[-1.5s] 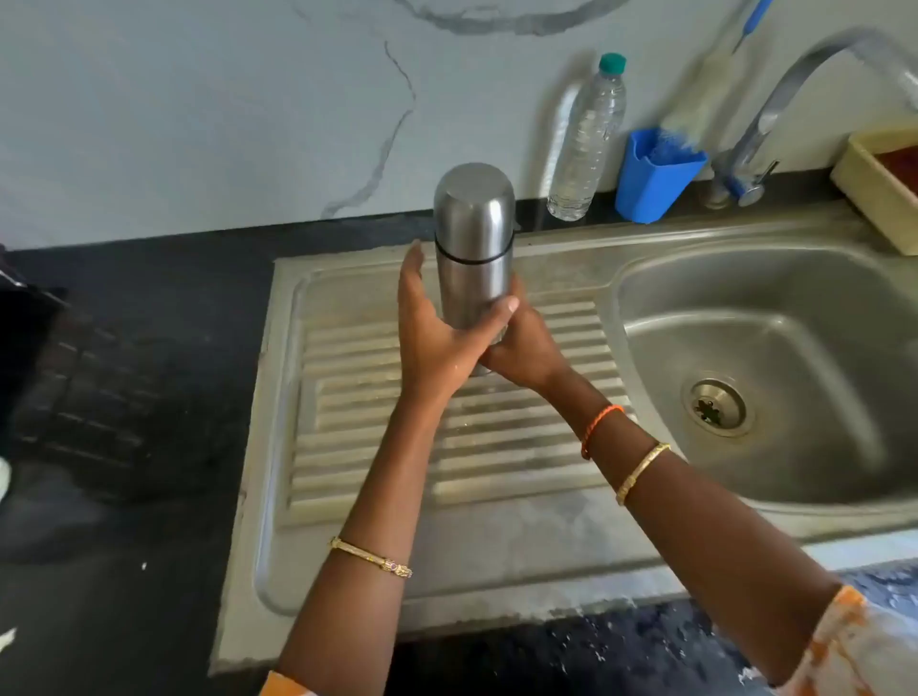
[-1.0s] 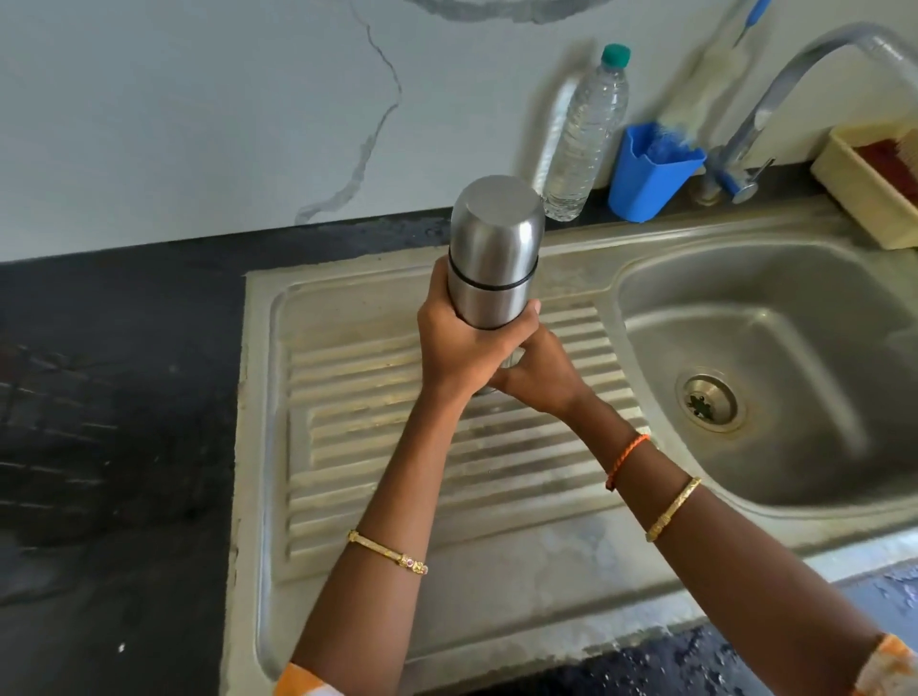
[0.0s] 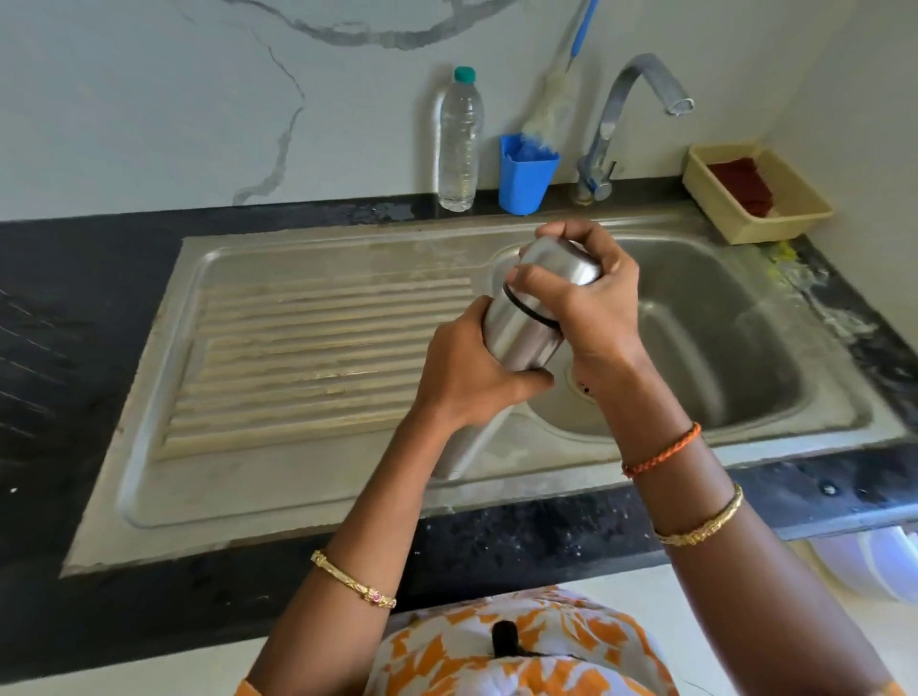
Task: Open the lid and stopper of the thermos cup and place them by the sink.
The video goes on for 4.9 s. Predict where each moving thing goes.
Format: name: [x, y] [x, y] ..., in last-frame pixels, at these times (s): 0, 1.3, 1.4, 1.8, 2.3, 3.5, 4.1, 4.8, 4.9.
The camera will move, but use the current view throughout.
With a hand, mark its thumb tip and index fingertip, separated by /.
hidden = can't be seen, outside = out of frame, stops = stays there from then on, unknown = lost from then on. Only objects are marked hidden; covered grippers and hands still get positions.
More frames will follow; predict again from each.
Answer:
stainless steel thermos body: [495, 376] [576, 312] [583, 318] [586, 324] [580, 325] [404, 363] [499, 332] [569, 335] [563, 321]
steel cup-shaped thermos lid: [552, 276] [631, 197] [640, 200] [610, 215] [665, 166] [426, 293] stops
black thermos stopper: hidden hidden hidden hidden [602, 220] [364, 256] [525, 207] [596, 193] [586, 185]
left hand: [546, 375]/[513, 326] [629, 297]/[591, 251] [636, 301]/[595, 257] [636, 306]/[601, 269] [629, 314]/[595, 272] [432, 326]/[388, 298] [545, 308]/[502, 270] [615, 312]/[584, 289] [614, 299]/[580, 266]
right hand: [510, 276]/[543, 238] [631, 217]/[632, 176] [611, 210]/[616, 166] [646, 207]/[620, 187] [700, 116]/[625, 148] [417, 320]/[431, 277] [483, 222]/[500, 190] [578, 221]/[540, 158] [579, 193]/[539, 159]

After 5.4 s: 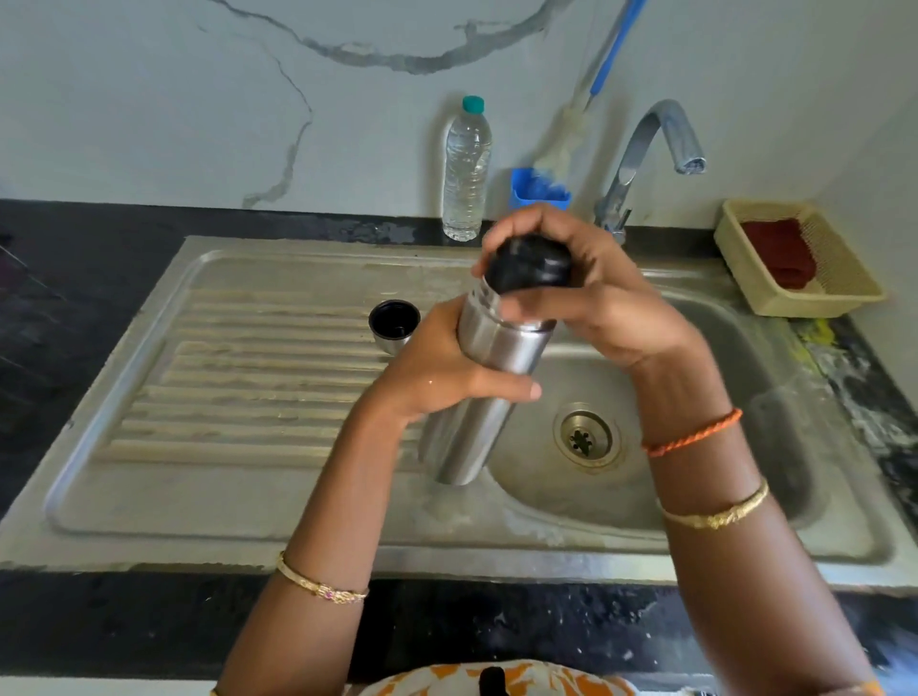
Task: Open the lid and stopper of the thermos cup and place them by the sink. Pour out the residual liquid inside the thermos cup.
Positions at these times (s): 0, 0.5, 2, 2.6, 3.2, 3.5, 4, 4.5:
stainless steel thermos body: [483, 390] [484, 405] [466, 398] [299, 407] [240, 422] [253, 412] [475, 408] [633, 401]
black thermos stopper: [528, 265] [566, 298] [558, 286] [438, 344] [384, 378] stops
left hand: [539, 390]/[522, 335] [550, 405]/[520, 340] [519, 418]/[504, 351] [353, 403]/[321, 341] [291, 410]/[258, 355] [309, 403]/[276, 346] [551, 402]/[524, 343] [716, 378]/[650, 356]
right hand: [496, 311]/[488, 250] [516, 304]/[545, 308] [548, 343]/[518, 271] [423, 364]/[464, 344] [365, 396]/[402, 367] [382, 386]/[411, 350] [440, 445]/[485, 367] [622, 390]/[633, 376]

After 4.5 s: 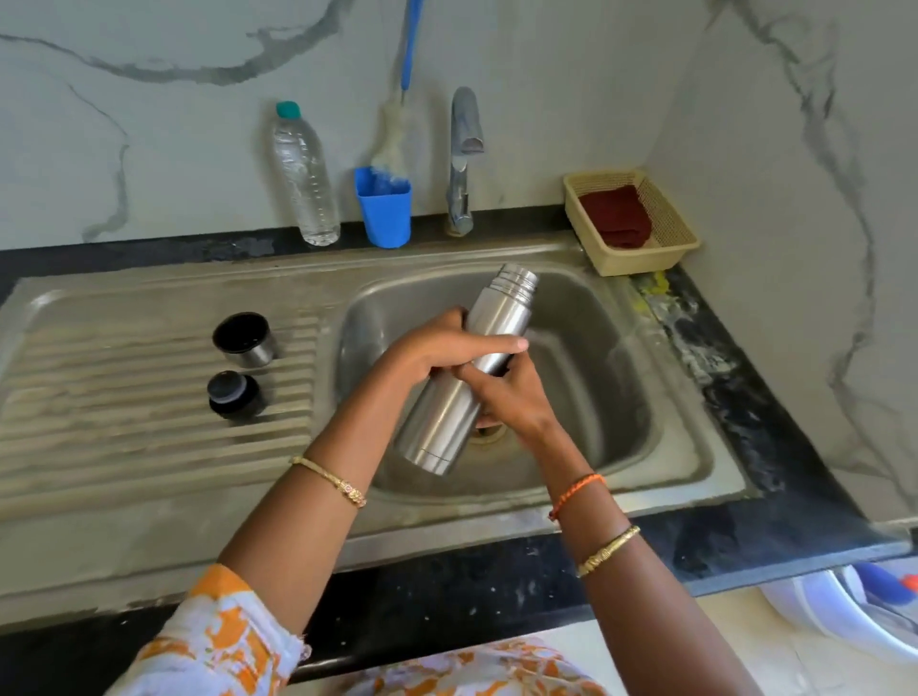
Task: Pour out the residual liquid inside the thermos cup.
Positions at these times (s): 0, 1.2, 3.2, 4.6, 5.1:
stainless steel thermos body: [469, 373] [504, 383] [573, 418] [459, 354] [394, 322]
left hand: [528, 339]/[485, 328] [498, 356]/[499, 369] [477, 412]/[484, 399] [472, 339]/[447, 321] [406, 292]/[376, 288]
right hand: [446, 364]/[474, 350] [488, 371]/[504, 371] [544, 418]/[531, 444] [451, 380]/[464, 324] [411, 207]/[410, 218]

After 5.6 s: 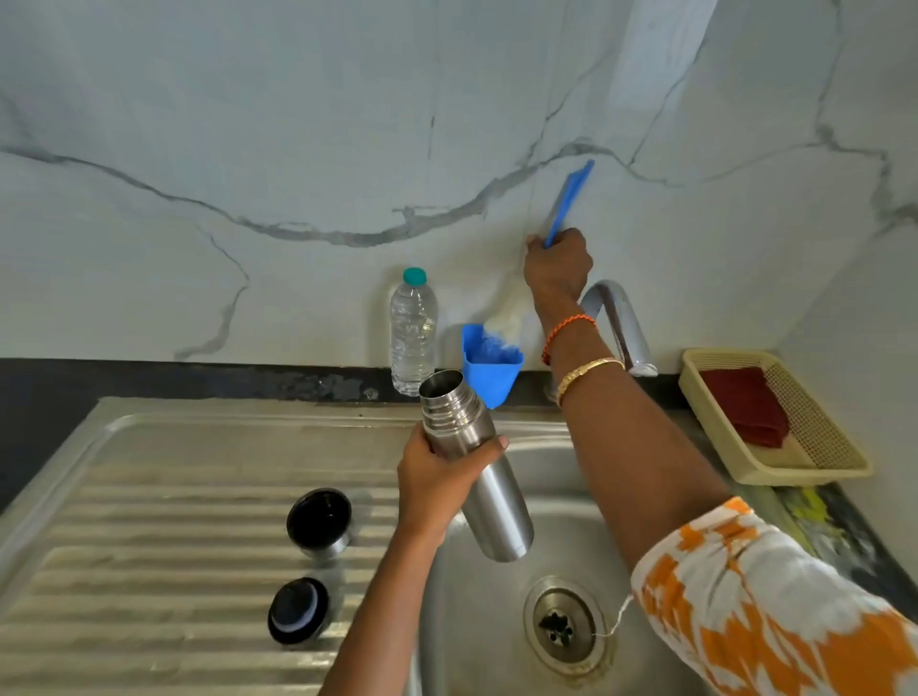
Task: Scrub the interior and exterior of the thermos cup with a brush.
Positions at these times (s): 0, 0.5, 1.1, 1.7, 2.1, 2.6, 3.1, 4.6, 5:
stainless steel thermos body: [478, 468] [479, 465] [482, 467] [478, 466] [482, 484] [516, 597] [549, 622] [685, 677] [660, 675]
blue and white bottle brush: [528, 280] [519, 285] [519, 283] [527, 267] [577, 242] [649, 410] [803, 575] [764, 498] [812, 562]
left hand: [505, 447]/[469, 419] [502, 442]/[466, 416] [509, 442]/[469, 416] [507, 443]/[465, 413] [507, 458]/[466, 425] [550, 551]/[512, 522] [599, 622]/[567, 564] [760, 688]/[695, 600] outside/[694, 625]
right hand: [537, 232]/[552, 239] [523, 241]/[528, 247] [537, 251]/[532, 245] [553, 240]/[547, 227] [626, 198]/[621, 186] [760, 409]/[755, 394] outside [855, 486]/[873, 493] [864, 581]/[879, 510]

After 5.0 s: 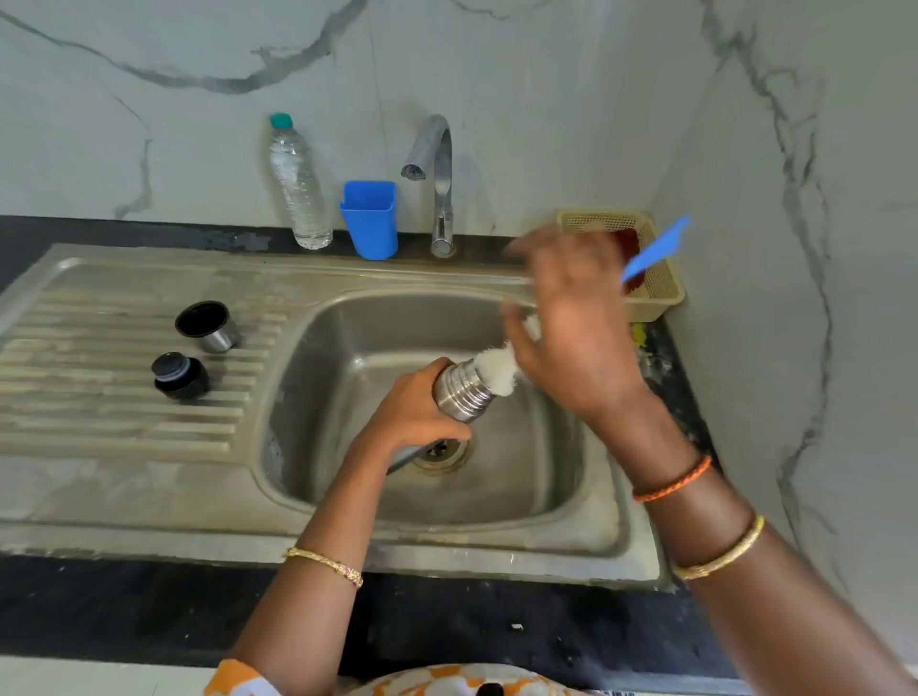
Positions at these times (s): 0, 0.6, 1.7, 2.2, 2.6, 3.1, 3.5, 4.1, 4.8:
stainless steel thermos body: [427, 419] [417, 328] [351, 332] [347, 316] [349, 317] [366, 318] [379, 319] [370, 328] [377, 318]
blue and white bottle brush: [538, 330] [615, 379] [469, 414] [448, 396] [447, 405] [448, 395] [447, 400] [442, 410] [454, 403]
left hand: [466, 439]/[465, 391] [377, 347]/[333, 359] [372, 309]/[388, 326] [366, 288]/[373, 310] [367, 295]/[377, 312] unknown
right hand: [503, 301]/[513, 244] [478, 371]/[495, 327] [477, 425]/[488, 448] [473, 419]/[484, 409] [465, 420]/[461, 438] [479, 417]/[481, 415] [450, 398]/[453, 419] [464, 422]/[463, 433] [446, 409]/[454, 421]

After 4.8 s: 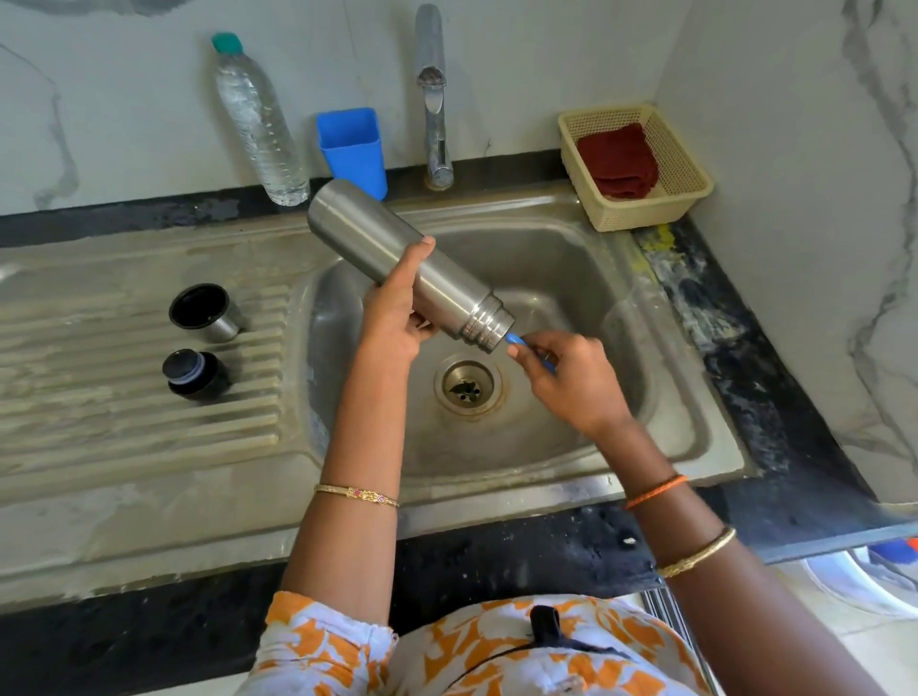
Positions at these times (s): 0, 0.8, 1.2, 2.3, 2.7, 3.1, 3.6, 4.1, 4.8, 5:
stainless steel thermos body: [409, 265] [379, 248] [368, 270] [417, 262] [398, 273] [419, 301] [431, 263] [410, 284] [404, 253] [395, 279]
blue and white bottle brush: [515, 340] [497, 324] [519, 321] [534, 323] [524, 337] [527, 341] [539, 330] [525, 353] [526, 337] [515, 341]
left hand: [436, 249]/[418, 268] [406, 230]/[401, 247] [384, 237]/[388, 260] [396, 246]/[396, 265] [388, 236]/[401, 238] [401, 251]/[395, 276] [396, 248]/[390, 269] [391, 242]/[415, 251] [349, 206]/[380, 213] [378, 209]/[350, 255]
right hand: [509, 348]/[518, 359] [503, 334]/[513, 356] [557, 334]/[553, 318] [542, 327]/[536, 323] [529, 334]/[519, 345] [540, 341]/[535, 333] [547, 332]/[540, 331] [531, 354]/[522, 363] [533, 340]/[518, 349] [515, 346]/[508, 333]

